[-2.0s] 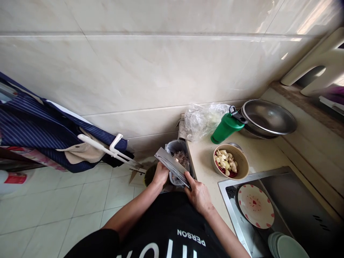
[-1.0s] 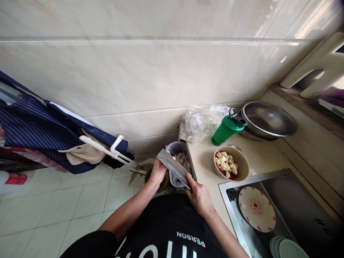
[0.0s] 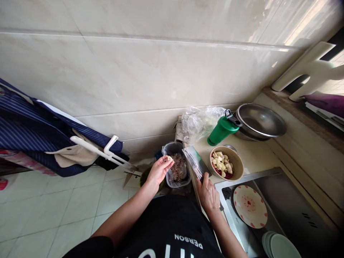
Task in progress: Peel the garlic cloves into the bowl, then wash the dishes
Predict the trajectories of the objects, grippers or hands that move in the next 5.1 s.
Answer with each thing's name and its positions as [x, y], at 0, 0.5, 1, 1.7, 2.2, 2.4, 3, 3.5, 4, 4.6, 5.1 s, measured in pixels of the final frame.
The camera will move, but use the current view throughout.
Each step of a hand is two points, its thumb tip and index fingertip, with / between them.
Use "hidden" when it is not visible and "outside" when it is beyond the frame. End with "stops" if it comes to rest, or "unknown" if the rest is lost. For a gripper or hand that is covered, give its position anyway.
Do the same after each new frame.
garlic clove: [169, 159] [172, 161] [180, 164] [181, 163] [181, 163] [182, 163] [184, 161] [189, 158] [189, 159] [181, 163] [180, 158]
left hand: [171, 161]/[169, 159] [174, 163]/[171, 161] [183, 165]/[182, 166] [186, 163]/[185, 170] [181, 159]/[180, 169] [179, 159]/[180, 167] [181, 161]/[181, 169] [179, 162]/[179, 171] [180, 161]/[181, 163] [185, 167]/[182, 165] [182, 162]/[183, 159]
right hand: [200, 179]/[205, 174] [201, 178]/[204, 176] [185, 163]/[181, 162] [186, 161]/[183, 165] [185, 159]/[182, 162] [181, 164]/[181, 160] [187, 160]/[185, 158] [196, 156]/[192, 156] [192, 159]/[191, 159] [184, 162]/[184, 162] [190, 162]/[189, 162]

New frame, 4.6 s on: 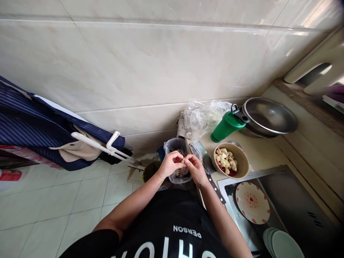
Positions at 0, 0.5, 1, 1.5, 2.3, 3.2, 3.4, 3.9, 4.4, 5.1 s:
left hand: [188, 164]/[184, 162] [184, 160]/[186, 156] [184, 160]/[179, 157] [184, 162]/[179, 159] [182, 162]/[180, 159] [186, 160]/[186, 155] [186, 161]/[187, 157] [184, 163]/[186, 162] [185, 157]/[186, 159] [184, 160]/[181, 159]

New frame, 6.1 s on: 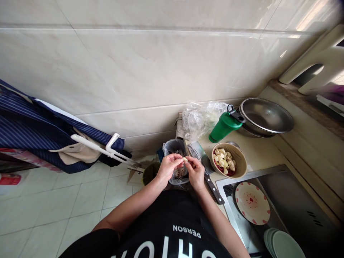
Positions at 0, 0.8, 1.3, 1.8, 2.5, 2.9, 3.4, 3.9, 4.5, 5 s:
garlic clove: [184, 160] [183, 160] [205, 155] [213, 157] [184, 158] [183, 157] [183, 159] [184, 161] [186, 158] [184, 158]
right hand: [186, 161]/[185, 159] [185, 162]/[183, 159] [207, 156]/[203, 155] [215, 158]/[214, 155] [186, 160]/[185, 155] [185, 160]/[184, 155] [184, 161]/[184, 155] [183, 163]/[184, 159] [188, 159]/[188, 156] [185, 161]/[184, 158]

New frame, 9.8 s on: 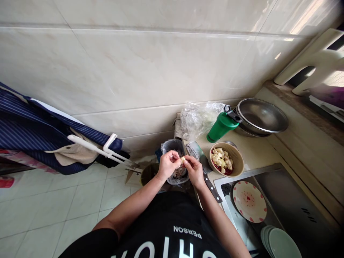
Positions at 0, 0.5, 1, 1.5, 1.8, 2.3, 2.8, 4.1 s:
left hand: [181, 160]/[179, 159] [181, 157]/[181, 156] [185, 158]/[183, 158] [179, 157]/[176, 157] [175, 155]/[174, 155] [179, 155]/[177, 155] stops

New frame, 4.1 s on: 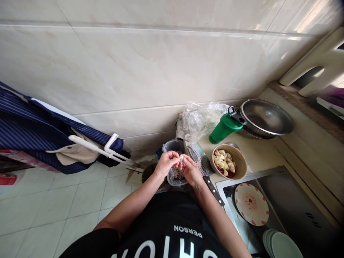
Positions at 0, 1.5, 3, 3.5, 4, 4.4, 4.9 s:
garlic clove: [182, 158] [188, 157] [198, 156] [205, 161] [189, 161] stops
right hand: [184, 160]/[182, 157] [190, 158]/[191, 156] [203, 156]/[201, 153] [209, 161]/[207, 157] [187, 166]/[189, 158] stops

